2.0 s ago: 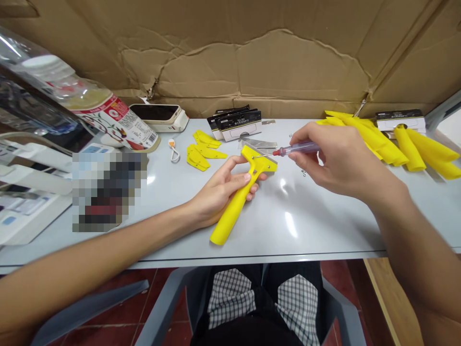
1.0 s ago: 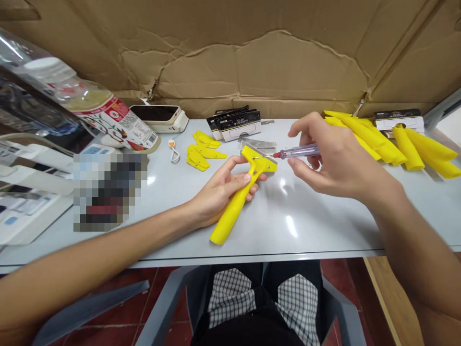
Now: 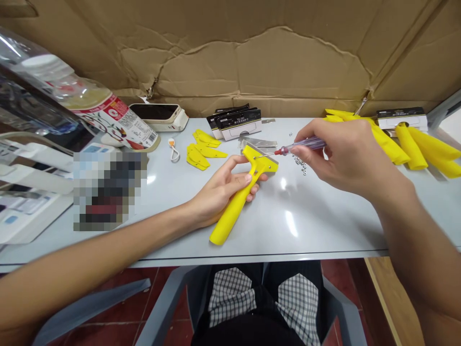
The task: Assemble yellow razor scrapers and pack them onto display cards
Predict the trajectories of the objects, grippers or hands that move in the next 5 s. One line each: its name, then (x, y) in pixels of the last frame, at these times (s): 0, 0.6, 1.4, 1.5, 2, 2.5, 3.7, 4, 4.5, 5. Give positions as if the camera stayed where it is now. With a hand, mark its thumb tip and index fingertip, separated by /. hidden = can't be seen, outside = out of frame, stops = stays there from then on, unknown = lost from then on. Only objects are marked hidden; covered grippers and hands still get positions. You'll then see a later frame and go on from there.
yellow razor scraper with blade: (240, 197) (240, 196) (240, 198) (240, 198) (241, 198) (240, 198) (237, 201) (239, 199) (247, 196) (253, 195)
clear-handled screwdriver: (291, 148) (288, 150) (289, 150) (289, 150) (289, 154) (290, 162) (322, 145) (322, 145) (313, 145) (309, 159)
left hand: (257, 175)/(251, 163) (256, 175)/(251, 163) (258, 175)/(252, 165) (259, 176)/(251, 166) (259, 176)/(251, 166) (258, 176)/(252, 165) (254, 174)/(256, 174) (256, 173)/(257, 174) (252, 166)/(251, 164) (255, 167)/(253, 165)
right hand: (294, 148)/(296, 150) (296, 155)/(292, 152) (293, 155)/(286, 154) (294, 155)/(287, 154) (287, 155)/(292, 156) (293, 164)/(282, 157) (324, 151)/(322, 147) (321, 151)/(322, 147) (303, 142)/(305, 141) (243, 196)/(256, 194)

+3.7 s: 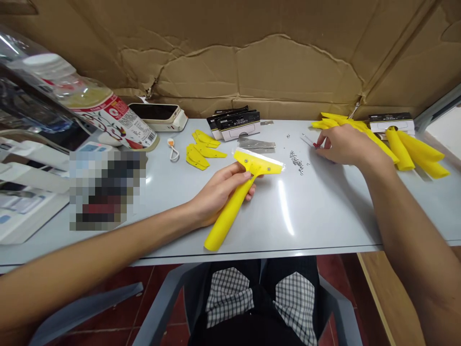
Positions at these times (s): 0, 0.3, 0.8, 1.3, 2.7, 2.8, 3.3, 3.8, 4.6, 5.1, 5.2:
yellow razor scraper with blade: (237, 200) (239, 197) (246, 194) (253, 193) (269, 181) (269, 180) (280, 162) (289, 152) (314, 123) (322, 115) (322, 114)
clear-handled screwdriver: (318, 147) (317, 146) (310, 147) (306, 160) stops
black and white display card: (239, 124) (239, 124) (239, 124) (239, 124) (239, 124) (239, 124) (239, 124) (239, 124) (264, 149) (268, 152) (266, 156)
left hand: (254, 173)/(256, 174) (256, 172)/(257, 173) (252, 166)/(251, 163) (255, 166)/(253, 165) (253, 164)/(246, 127) (249, 160)/(244, 125) (204, 125)/(204, 106) (206, 121)/(204, 121) (245, 146)/(243, 148) (255, 167)/(246, 157) (256, 175)/(250, 171)
right hand: (320, 152)/(318, 149) (316, 152)/(318, 149) (300, 143)/(302, 143) (243, 195)/(255, 193) (247, 180)/(255, 177) (249, 177)/(257, 176) (268, 157)/(270, 159) (280, 143)/(284, 146) (313, 112)/(319, 119) (325, 103)/(328, 111) (325, 102)/(329, 111)

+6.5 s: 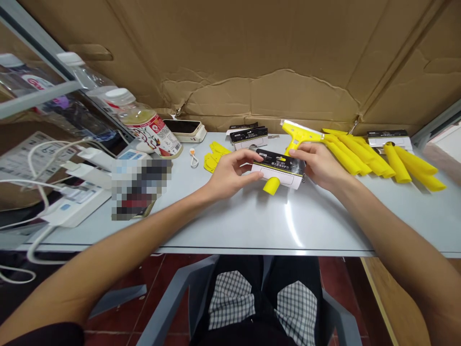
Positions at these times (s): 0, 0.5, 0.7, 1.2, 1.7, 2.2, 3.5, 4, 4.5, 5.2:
yellow razor scraper with blade: (287, 155) (283, 158) (278, 164) (279, 161) (278, 164) (260, 190) (265, 185) (275, 191) (278, 192) (271, 193)
black and white display card: (279, 168) (280, 176) (279, 185) (274, 180) (274, 176) (269, 170) (254, 151) (260, 163) (265, 168) (268, 166)
left hand: (265, 176)/(261, 163) (269, 177)/(261, 161) (272, 181)/(268, 165) (271, 177)/(268, 162) (269, 172)/(261, 164) (265, 167)/(254, 160) (254, 154)/(241, 143) (261, 166)/(251, 154) (264, 177)/(264, 170) (261, 175)/(263, 167)
right hand: (285, 153)/(292, 157) (287, 142)/(289, 150) (282, 146)/(285, 154) (297, 141)/(303, 138) (296, 144)/(305, 140) (280, 156)/(284, 155) (261, 196)/(269, 170) (272, 190)/(266, 177) (274, 189)/(273, 183) (272, 183)/(270, 178)

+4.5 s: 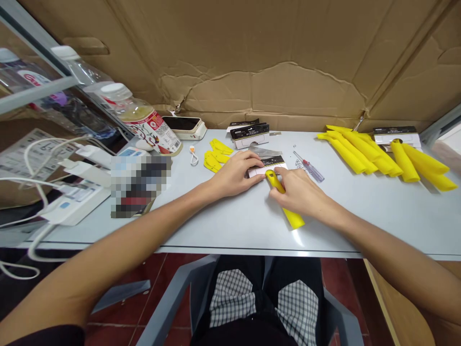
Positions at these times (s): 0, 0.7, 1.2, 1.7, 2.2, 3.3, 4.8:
yellow razor scraper with blade: (279, 191) (273, 192) (267, 192) (267, 190) (267, 190) (267, 190) (442, 204)
black and white display card: (266, 166) (269, 164) (267, 161) (266, 162) (266, 162) (266, 162) (417, 176)
left hand: (265, 175)/(265, 168) (262, 173)/(264, 166) (259, 176)/(269, 166) (255, 201)/(253, 181) (257, 203)/(256, 180) (256, 202)/(254, 180) (244, 201)/(248, 185)
right hand: (276, 188)/(274, 182) (273, 181)/(272, 177) (274, 182)/(270, 169) (280, 201)/(280, 185) (277, 203)/(285, 179) (282, 200)/(283, 182) (427, 205)/(417, 185)

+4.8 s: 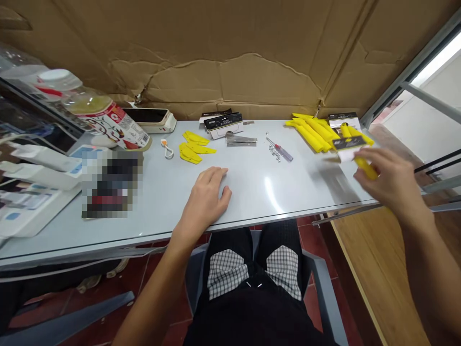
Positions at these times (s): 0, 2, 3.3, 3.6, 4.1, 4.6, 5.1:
yellow razor scraper with blade: (362, 163) hidden (352, 138) stops
black and white display card: (350, 147) hidden (344, 118) stops
yellow scraper body without blade: hidden (321, 112) (248, 172) stops
left hand: (226, 185)/(227, 171) (227, 186)/(230, 174) (224, 146)/(230, 143) (210, 146)/(219, 143) (209, 151)/(219, 146) (194, 149)/(216, 152) (224, 163)/(227, 166)
right hand: (357, 167)/(351, 154) (323, 121)/(325, 120) (286, 103)/(272, 116) (288, 145)/(273, 150) (294, 146)/(279, 149) (297, 143)/(280, 148) (281, 156)/(276, 153)

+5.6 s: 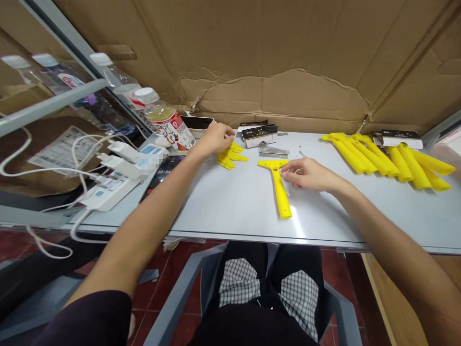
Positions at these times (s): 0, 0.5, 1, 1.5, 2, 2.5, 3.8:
steel razor blade: hidden (271, 152) (273, 149) (283, 144) (281, 151) (282, 154) (277, 157)
left hand: (233, 140)/(235, 139) (235, 148)/(237, 149) (266, 162)/(262, 155) (270, 171)/(264, 166) (270, 161)/(271, 158) stops
right hand: (282, 176)/(280, 177) (288, 153)/(287, 150) (293, 155)/(287, 155) (299, 151)/(296, 151) (295, 156)/(299, 154) (293, 157)/(298, 158) (292, 169)/(291, 161)

